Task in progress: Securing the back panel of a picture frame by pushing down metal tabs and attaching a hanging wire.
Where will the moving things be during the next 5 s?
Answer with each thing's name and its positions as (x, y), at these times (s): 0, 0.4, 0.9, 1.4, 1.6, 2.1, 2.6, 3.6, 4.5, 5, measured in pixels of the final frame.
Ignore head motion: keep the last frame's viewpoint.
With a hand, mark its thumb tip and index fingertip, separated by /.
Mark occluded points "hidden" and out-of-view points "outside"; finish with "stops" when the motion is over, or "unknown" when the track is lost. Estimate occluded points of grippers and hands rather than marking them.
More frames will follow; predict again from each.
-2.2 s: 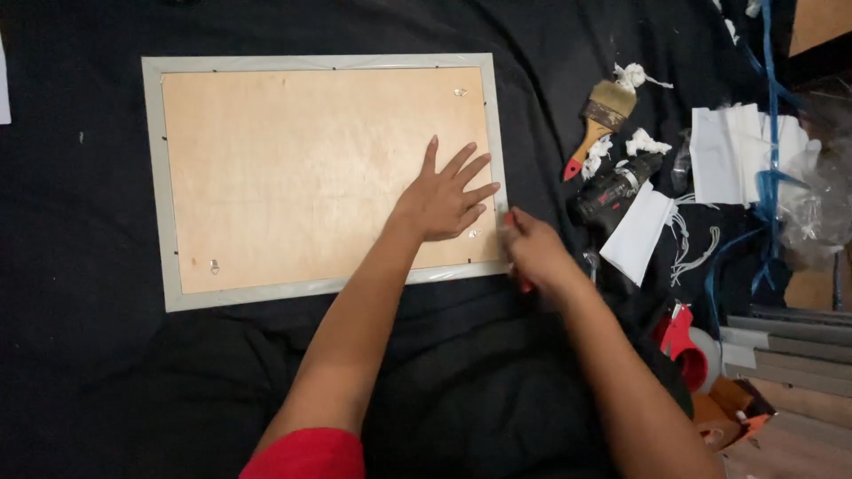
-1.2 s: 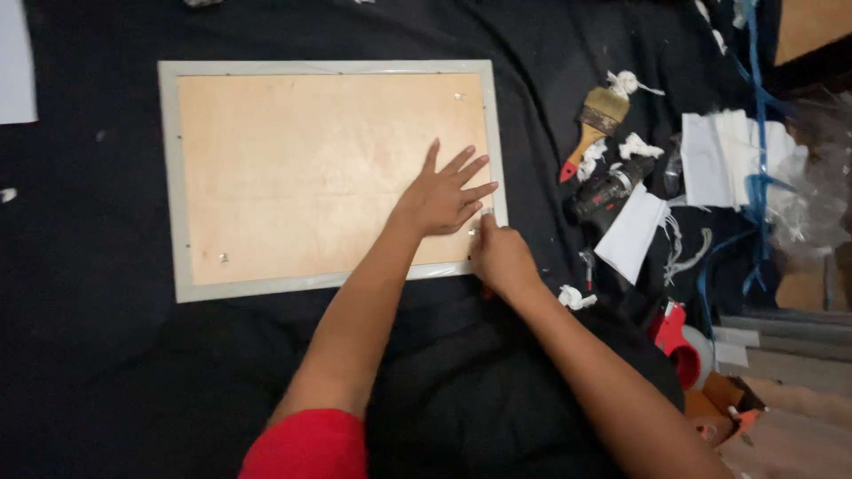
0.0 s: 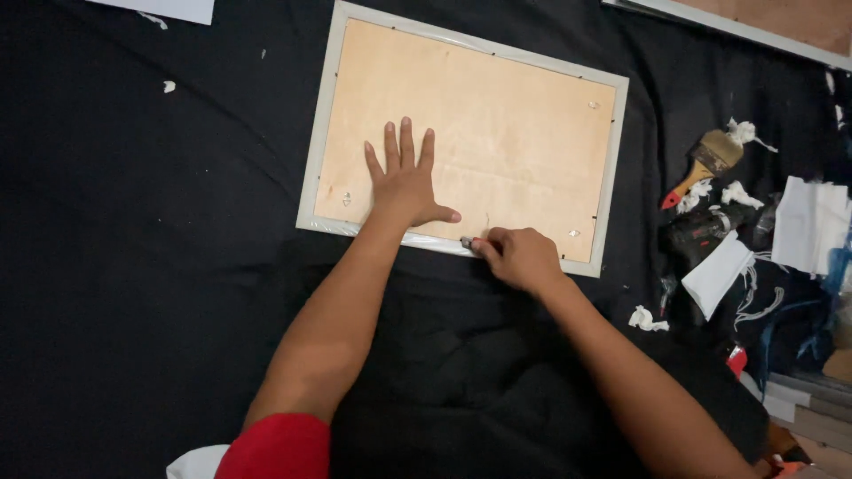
grey picture frame with plywood back: (466, 146) (466, 146) (466, 140) (501, 152) stops
red utility knife: (482, 245) (481, 241) (609, 223) (639, 224) (551, 215) (396, 234) (395, 229) (357, 187) (447, 180) (439, 67)
left hand: (461, 220)/(428, 134) (460, 222)/(429, 133) (332, 140)/(299, 142) (367, 160)/(342, 152) (359, 195)/(335, 135) (362, 206)/(329, 137) (360, 206)/(329, 137) (358, 206)/(330, 136) (383, 159)/(336, 114) (475, 148)/(423, 91)
right hand: (476, 245)/(489, 249) (478, 239)/(484, 244) (593, 225)/(602, 226) (625, 216)/(643, 224) (543, 221)/(546, 209) (396, 246)/(401, 235) (393, 237)/(403, 231) (354, 193)/(361, 188) (433, 186)/(443, 173) (430, 77)/(428, 51)

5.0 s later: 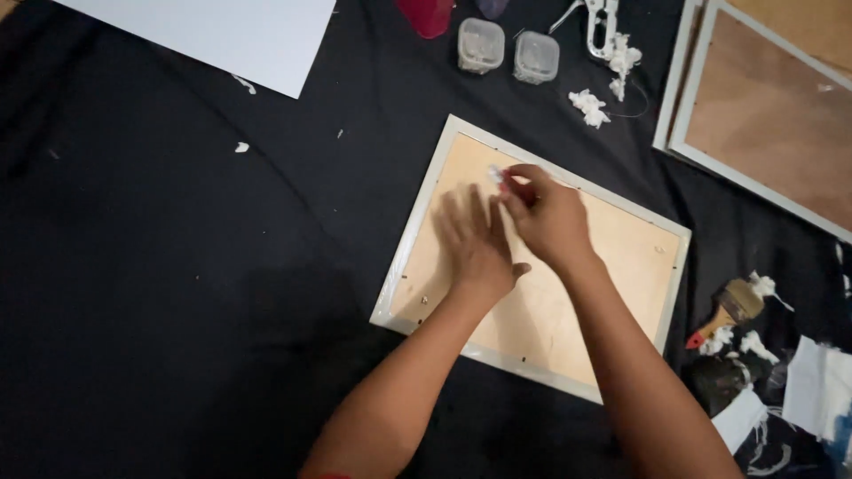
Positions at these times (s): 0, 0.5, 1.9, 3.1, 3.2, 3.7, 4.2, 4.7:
red utility knife: (514, 188) (449, 176) (518, 146) (611, 203) (612, 201) (596, 199) (604, 211) (679, 233)
left hand: (530, 266)/(489, 200) (518, 266)/(475, 209) (527, 255)/(505, 196) (560, 299)/(553, 252) (556, 289)/(552, 254) stops
right hand: (504, 195)/(506, 170) (457, 185)/(450, 179) (520, 148)/(515, 145) (616, 208)/(609, 195) (614, 205)/(606, 192) (595, 208)/(588, 193) (595, 219)/(593, 213) (678, 236)/(674, 225)

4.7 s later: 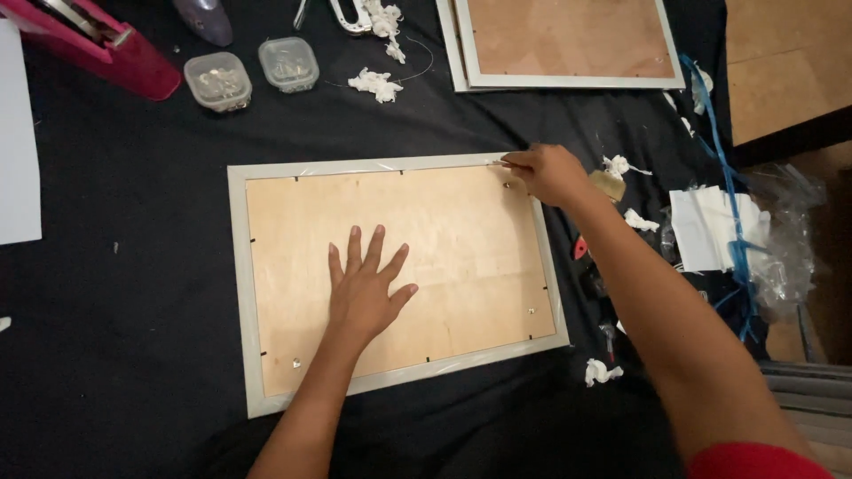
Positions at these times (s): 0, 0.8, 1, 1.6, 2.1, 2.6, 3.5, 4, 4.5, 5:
red utility knife: (513, 165) (528, 182) (500, 172) (540, 225) (527, 212) (572, 257) (568, 279) stops
left hand: (417, 285)/(405, 250) (418, 284)/(407, 249) (418, 285)/(407, 249) (417, 287)/(406, 249) (418, 286)/(406, 250) (368, 259)/(343, 227) (278, 310)/(239, 307) (287, 265)/(211, 266) (390, 284)/(351, 226) (260, 311)/(221, 314)
right hand: (514, 168)/(508, 158) (503, 184)/(494, 171) (498, 185)/(493, 174) (541, 218)/(544, 202) (526, 196)/(531, 205) (565, 263)/(565, 241) (508, 311)/(538, 275) (501, 310)/(529, 281) (574, 234)/(593, 231) (602, 210)/(620, 201)

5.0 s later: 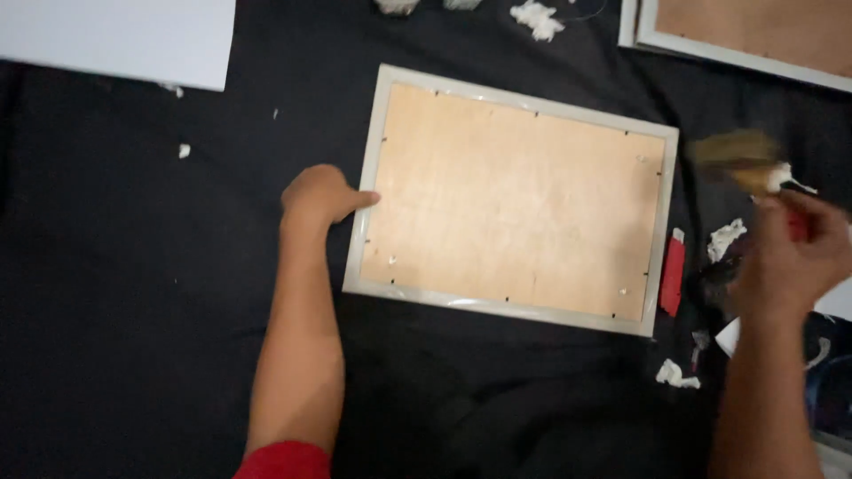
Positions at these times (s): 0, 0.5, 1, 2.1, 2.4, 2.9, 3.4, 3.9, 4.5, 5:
wooden paintbrush with red tip: (756, 170) (589, 287) (402, 255) (632, 168) (457, 173) (476, 97) (679, 153) (496, 127) (748, 181) (712, 189)
left hand: (377, 202)/(341, 197) (392, 194)/(355, 186) (407, 168)/(370, 138) (394, 145)/(371, 114) (383, 162)/(365, 141) (421, 173)/(380, 124) (430, 186)/(386, 145) (433, 202)/(391, 125) (408, 171)/(348, 161) (411, 163)/(342, 175)
right hand: (755, 200)/(783, 194) (627, 304)/(631, 297) (426, 266)/(428, 252) (648, 179)/(652, 168) (490, 166)/(493, 167) (496, 81)/(500, 82) (701, 141)/(710, 141) (528, 123)/(528, 124) (743, 225)/(753, 190) (641, 250)/(643, 255)

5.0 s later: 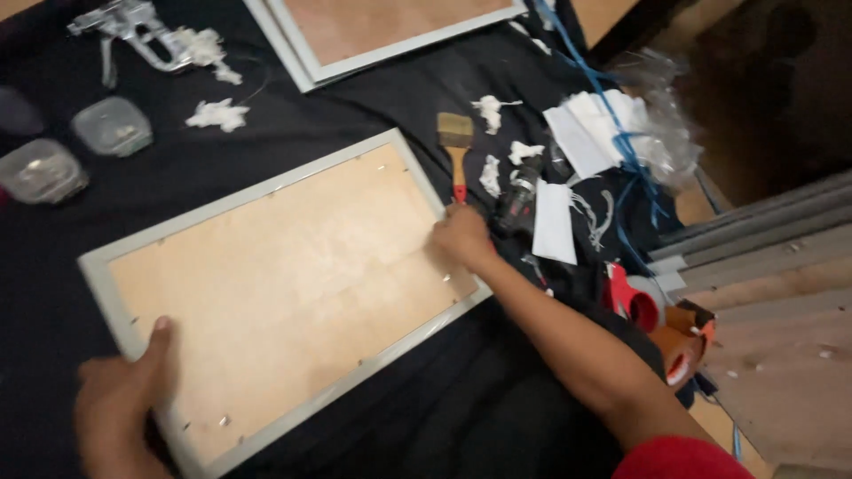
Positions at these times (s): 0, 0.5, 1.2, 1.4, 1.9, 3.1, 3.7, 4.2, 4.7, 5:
white hanging cord: hidden hidden (451, 226) (412, 242) (393, 292) (349, 289) (353, 295) (359, 278) (359, 271) (346, 268)
left hand: (172, 322)/(115, 380) (104, 334)/(71, 367) (119, 350)/(31, 398) (106, 348)/(41, 398) (152, 326)/(66, 340) (355, 289)/(358, 297) (357, 295)/(361, 303) (330, 292)/(339, 299) (282, 293)/(287, 303) (236, 289)/(243, 312)
right hand: (441, 230)/(448, 231) (552, 153)/(558, 170) (467, 216)/(468, 227) (429, 244)/(429, 245) (405, 288)/(405, 289) (363, 298)/(364, 298) (375, 297)/(379, 295) (386, 266)/(385, 264) (426, 228)/(426, 234) (437, 203)/(445, 211)

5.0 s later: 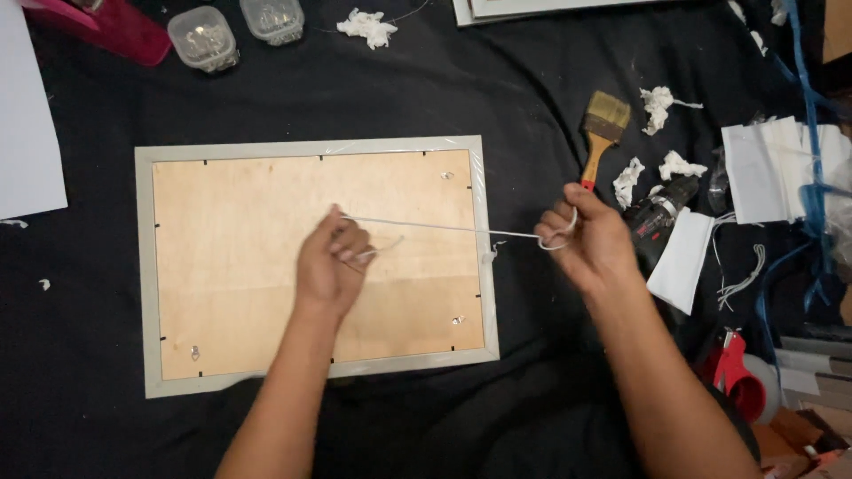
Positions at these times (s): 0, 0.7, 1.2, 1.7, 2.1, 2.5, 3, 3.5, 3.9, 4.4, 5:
white hanging cord: (446, 228) (453, 196) (478, 230) (491, 243) (493, 252) (494, 249) (496, 252) (490, 244) (487, 243) (486, 243) (476, 321)
left hand: (337, 210)/(338, 234) (197, 210)/(194, 212) (455, 283)/(456, 294) (463, 323)/(463, 313) (466, 322)/(457, 310) (469, 312)/(454, 317) (459, 316)/(452, 324) (453, 336)/(446, 317) (453, 331)/(449, 313) (454, 326)/(452, 321) (380, 270)/(388, 269)
right hand: (566, 192)/(573, 205) (732, 174)/(741, 170) (469, 289)/(456, 262) (502, 324)/(507, 319) (520, 296)/(525, 290) (508, 291)/(514, 287) (507, 296)/(514, 294) (482, 315)/(484, 312) (480, 313)/(478, 313) (476, 317)/(471, 312) (555, 282)/(553, 277)

